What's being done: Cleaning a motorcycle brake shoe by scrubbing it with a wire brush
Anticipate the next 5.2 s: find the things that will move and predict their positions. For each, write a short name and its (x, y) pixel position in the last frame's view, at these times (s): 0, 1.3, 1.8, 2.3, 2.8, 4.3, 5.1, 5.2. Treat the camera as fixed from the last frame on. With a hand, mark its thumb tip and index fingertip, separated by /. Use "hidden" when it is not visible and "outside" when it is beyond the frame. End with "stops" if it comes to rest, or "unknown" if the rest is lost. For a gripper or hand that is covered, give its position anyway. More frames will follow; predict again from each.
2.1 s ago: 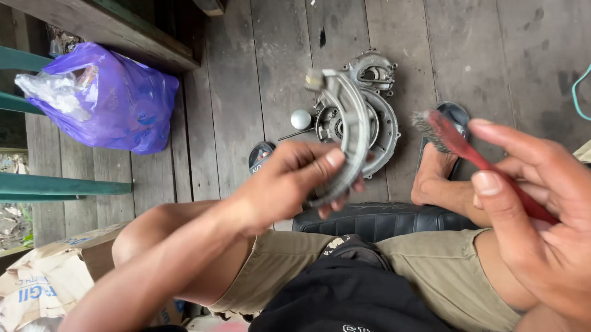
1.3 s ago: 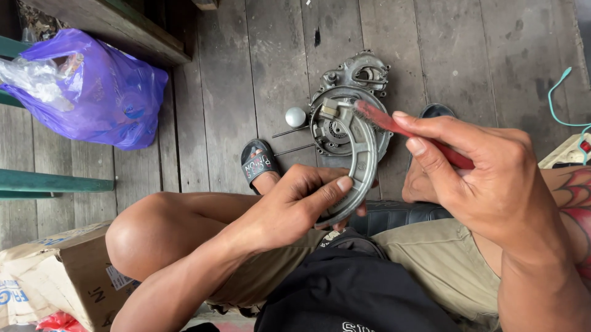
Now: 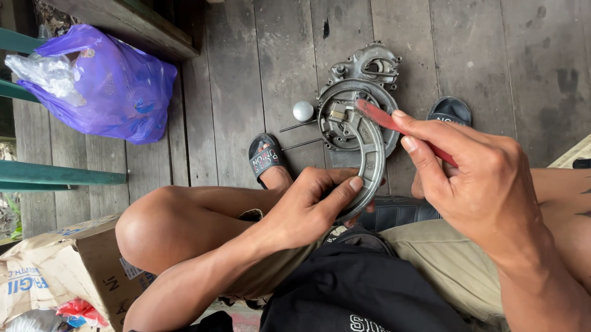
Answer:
curved metal brake shoe: (372, 157) (333, 131) (325, 126) (380, 171) (344, 151) (308, 122) (317, 129) (320, 128)
red-handled wire brush: (409, 132) (378, 148) (357, 180) (412, 115) (388, 159) (361, 168) (490, 122) (494, 123)
left hand: (363, 177)/(369, 211) (327, 140)/(352, 157) (318, 133)/(351, 133) (365, 198)/(399, 202) (333, 157)/(363, 166) (299, 126)/(325, 115) (287, 122)/(365, 143) (292, 122)/(369, 136)
right hand: (409, 138)/(399, 116) (380, 161)/(372, 138) (366, 192)/(350, 172) (415, 123)/(405, 100) (386, 169)/(379, 148) (364, 174)/(354, 164) (493, 131)/(512, 94) (495, 134)/(480, 164)

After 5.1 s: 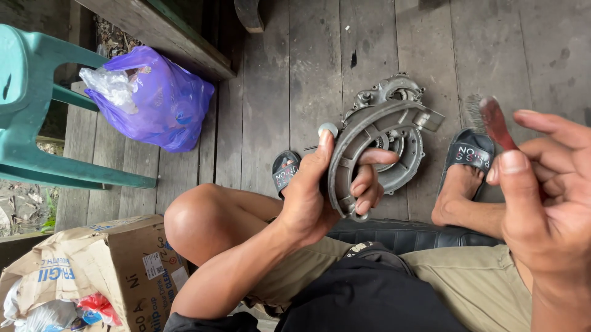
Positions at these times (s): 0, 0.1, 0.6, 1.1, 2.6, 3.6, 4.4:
curved metal brake shoe: (353, 141) (356, 141) (385, 142) (378, 142) (364, 146) (384, 140) (381, 134)
red-handled wire brush: (508, 146) (512, 147) (474, 160) (418, 215) (399, 215) (565, 184) (432, 158)
left hand: (328, 133)/(394, 156) (332, 134)/(398, 151) (360, 138)/(416, 147) (347, 141)/(412, 147) (338, 141)/(402, 147) (362, 135)/(418, 139) (360, 129)/(415, 133)
right hand: (511, 153)/(529, 123) (513, 157)/(499, 184) (473, 167)/(483, 147) (426, 221)/(424, 218) (406, 219)/(402, 210) (552, 230)/(563, 229) (437, 172)/(425, 145)

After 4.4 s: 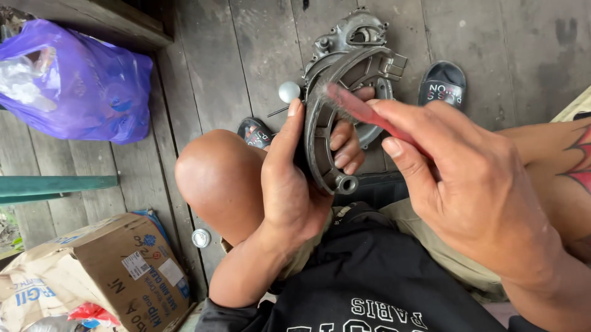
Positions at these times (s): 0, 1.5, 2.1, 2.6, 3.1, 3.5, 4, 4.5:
curved metal brake shoe: (325, 100) (331, 104) (333, 98) (329, 90) (326, 89) (320, 115) (319, 121) (326, 125)
red-handled wire brush: (388, 123) outside outside outside outside (447, 113) (376, 182) (404, 179)
left hand: (296, 99)/(368, 91) (304, 101)/(370, 91) (302, 99)/(370, 88) (302, 92)/(366, 79) (297, 90)/(363, 78) (288, 114)/(364, 104) (279, 129)/(349, 125) (290, 129)/(357, 132)
right hand: (395, 140)/(378, 107) (484, 166)/(421, 172) (516, 173)/(446, 168) outside/(537, 200) (540, 216)/(515, 218) (454, 124)/(458, 85) (384, 192)/(376, 182) (398, 186)/(390, 179)

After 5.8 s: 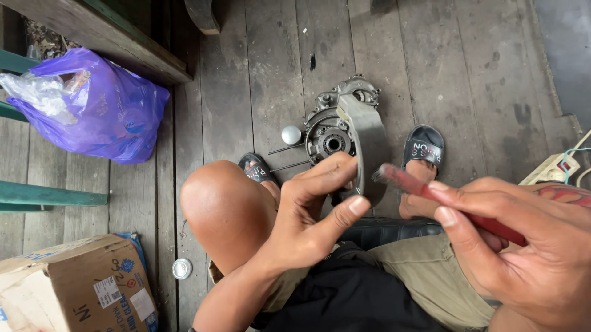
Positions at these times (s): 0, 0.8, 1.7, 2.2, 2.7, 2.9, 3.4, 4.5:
curved metal brake shoe: (369, 148) (378, 181) (369, 180) (367, 181) (364, 181) (364, 181) (364, 176) (353, 186)
red-handled wire brush: (448, 203) (474, 200) (468, 194) (455, 208) (455, 212) (454, 209) (457, 205) (438, 214)
left hand: (366, 199)/(378, 173) (346, 229)/(358, 187) (358, 205)/(355, 181) (360, 201)/(355, 180) (360, 199)/(354, 183) (359, 198)/(354, 180) (361, 197)/(356, 179) (361, 210)/(348, 197)
right hand: (446, 201)/(434, 189) (472, 199)/(458, 186) (461, 189)/(446, 181) (450, 199)/(435, 192) (453, 201)/(439, 190) (449, 204)/(436, 188) (446, 198)/(438, 191) (432, 209)/(425, 201)

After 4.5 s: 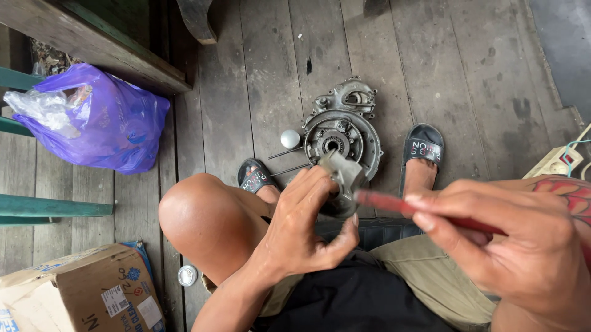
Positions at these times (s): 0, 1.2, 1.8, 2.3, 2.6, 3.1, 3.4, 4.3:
curved metal brake shoe: (344, 187) (349, 183) (351, 177) (334, 173) (351, 185) (335, 180) (348, 197) (348, 193)
red-handled wire brush: (427, 212) (413, 194) (382, 163) (397, 185) (404, 188) (403, 195) (406, 196) (416, 204)
left hand: (353, 211)/(339, 199) (359, 201)/(343, 205) (365, 186)/(335, 198) (349, 181)/(326, 197) (363, 197)/(339, 206) (357, 196)/(331, 209) (365, 204)/(341, 218) (373, 204)/(354, 212)
right hand: (421, 207)/(413, 199) (409, 196)/(404, 183) (380, 167)/(379, 161) (393, 188)/(391, 176) (400, 191)/(396, 178) (403, 202)/(402, 193) (404, 205)/(401, 192) (418, 208)/(413, 195)

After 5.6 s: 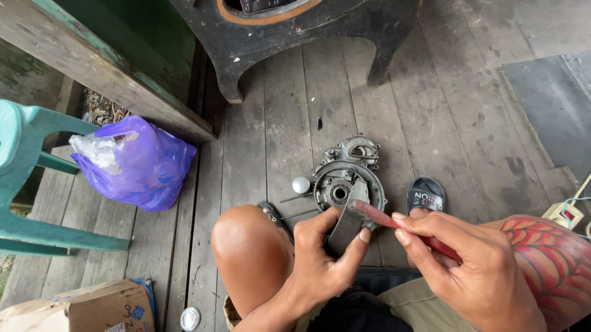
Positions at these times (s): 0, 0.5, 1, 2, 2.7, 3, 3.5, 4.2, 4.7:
curved metal brake shoe: (350, 221) (349, 220) (358, 223) (351, 214) (340, 218) (341, 219) (326, 207) (282, 231) (294, 252)
red-handled wire brush: (406, 229) (404, 233) (423, 217) (398, 231) (390, 211) (385, 214) (371, 228) (364, 231) (366, 243)
left hand: (367, 229)/(346, 244) (347, 228)/(359, 240) (350, 234)/(340, 246) (341, 214)/(360, 234) (333, 191)/(352, 234) (330, 192)/(367, 219) (313, 184)/(358, 195) (251, 240)/(286, 221) (265, 279)/(291, 242)
right hand: (405, 235)/(403, 224) (404, 233)/(405, 230) (412, 219)/(412, 217) (401, 229)/(402, 223) (386, 220)/(384, 211) (385, 221)/(383, 210) (372, 239)/(369, 229) (360, 238)/(357, 228) (363, 243)/(359, 232)

